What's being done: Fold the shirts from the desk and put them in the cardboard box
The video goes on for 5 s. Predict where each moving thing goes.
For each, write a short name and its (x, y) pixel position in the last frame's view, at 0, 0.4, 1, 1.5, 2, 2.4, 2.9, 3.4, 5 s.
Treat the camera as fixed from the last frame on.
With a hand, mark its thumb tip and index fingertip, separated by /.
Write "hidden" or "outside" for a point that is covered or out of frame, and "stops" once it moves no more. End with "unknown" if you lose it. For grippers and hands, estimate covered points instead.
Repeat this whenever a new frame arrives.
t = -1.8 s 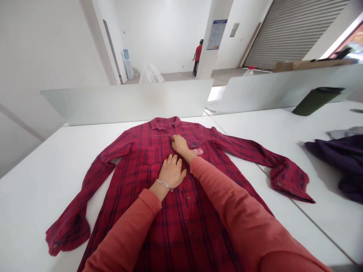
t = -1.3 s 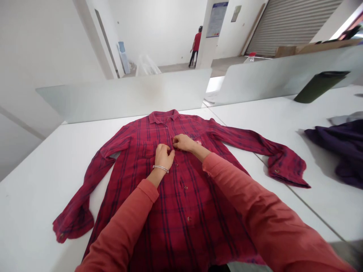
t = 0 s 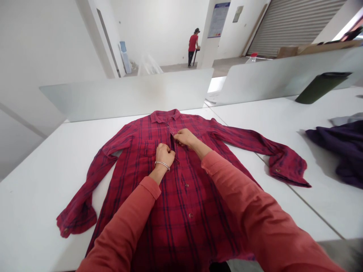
red plaid shirt: (178, 182) (177, 182) (175, 183) (175, 181) (177, 177) (179, 179) (183, 183) (179, 174) (176, 168)
left hand: (169, 152)/(169, 153) (169, 151)/(169, 152) (180, 154)/(180, 154) (180, 155)/(180, 150) (180, 154)/(180, 151) (181, 154)/(182, 152) (167, 92)/(188, 103) (128, 117)/(147, 122) (141, 143)/(141, 136)
right hand: (174, 137)/(174, 141) (173, 143)/(174, 145) (171, 140)/(172, 142) (172, 141)/(173, 136) (274, 139)/(282, 144) (284, 157)/(287, 159) (199, 80)/(201, 82) (215, 114)/(211, 114) unknown

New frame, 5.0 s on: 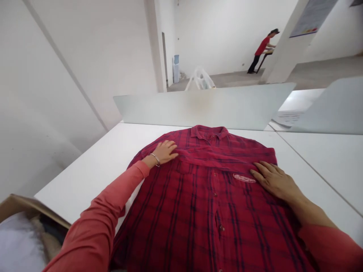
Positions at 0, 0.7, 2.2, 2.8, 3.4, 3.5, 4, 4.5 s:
red plaid shirt: (211, 195) (205, 203) (208, 207) (207, 197) (204, 191) stops
left hand: (177, 155)/(177, 148) (127, 182)/(128, 171) (174, 150)/(174, 146) (172, 151)/(171, 145) (173, 152)/(171, 145) (172, 152)/(171, 145) (181, 161)/(185, 155) (173, 160)/(180, 154)

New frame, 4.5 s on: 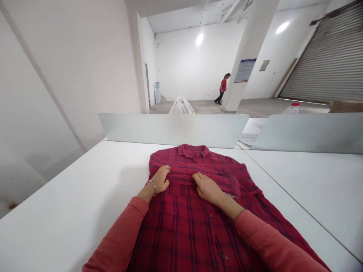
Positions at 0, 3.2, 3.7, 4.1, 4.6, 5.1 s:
red plaid shirt: (196, 212) outside outside (228, 240) (207, 203) (208, 203)
left hand: (166, 181)/(172, 174) outside outside (78, 205)/(93, 220) (150, 162)/(155, 165) (182, 173)/(180, 167)

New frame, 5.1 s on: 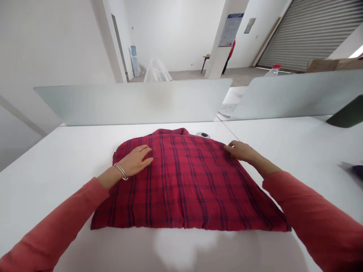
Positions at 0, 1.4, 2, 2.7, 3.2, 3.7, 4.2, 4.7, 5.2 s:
red plaid shirt: (184, 181) (177, 177) (183, 199) (184, 195) (176, 192) (179, 191) (177, 191) (180, 194) (182, 200)
left hand: (153, 158)/(153, 151) (259, 220)/(252, 203) outside outside/(247, 260) (174, 137)/(173, 139) (173, 137)/(174, 134) (175, 140)/(174, 137) (181, 144)/(178, 135) (176, 160)/(179, 148)
right hand: (223, 146)/(226, 149) (232, 161)/(236, 159) (229, 166)/(233, 160) (209, 152)/(209, 157) (205, 146)/(205, 144) (211, 143)/(206, 136) (204, 149)/(205, 141) (200, 150)/(203, 141) (195, 172)/(186, 172)

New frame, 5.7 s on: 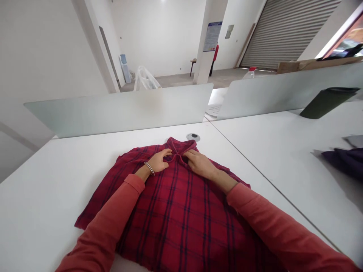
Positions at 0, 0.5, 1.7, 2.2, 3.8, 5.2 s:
red plaid shirt: (177, 200) (181, 201) (179, 205) (179, 207) (195, 228) (195, 228)
left hand: (166, 165)/(173, 152) (172, 161)/(177, 157) (183, 162)/(178, 154) outside outside (151, 173)/(151, 163)
right hand: (190, 160)/(181, 157) (213, 156)/(204, 154) (218, 189)/(214, 177) (225, 176)/(227, 165) unknown

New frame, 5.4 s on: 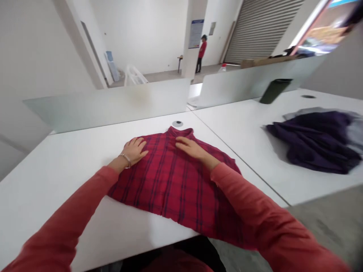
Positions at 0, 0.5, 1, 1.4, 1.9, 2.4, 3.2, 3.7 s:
red plaid shirt: (176, 178) (173, 175) (179, 178) (172, 177) (138, 176) (143, 177) (149, 170) (152, 169)
left hand: (149, 152)/(149, 145) (245, 246)/(251, 233) (250, 249)/(244, 221) (208, 202)/(215, 189) (113, 182)/(118, 175) (107, 190)/(98, 183) (114, 180)/(104, 176) (127, 178)/(121, 173)
right hand: (179, 145)/(176, 141) (222, 148)/(222, 148) (220, 145)/(220, 144) (212, 140)/(210, 138) (154, 126)/(152, 123) (134, 147)/(136, 143) (171, 140)/(180, 139) (168, 147)/(175, 143)

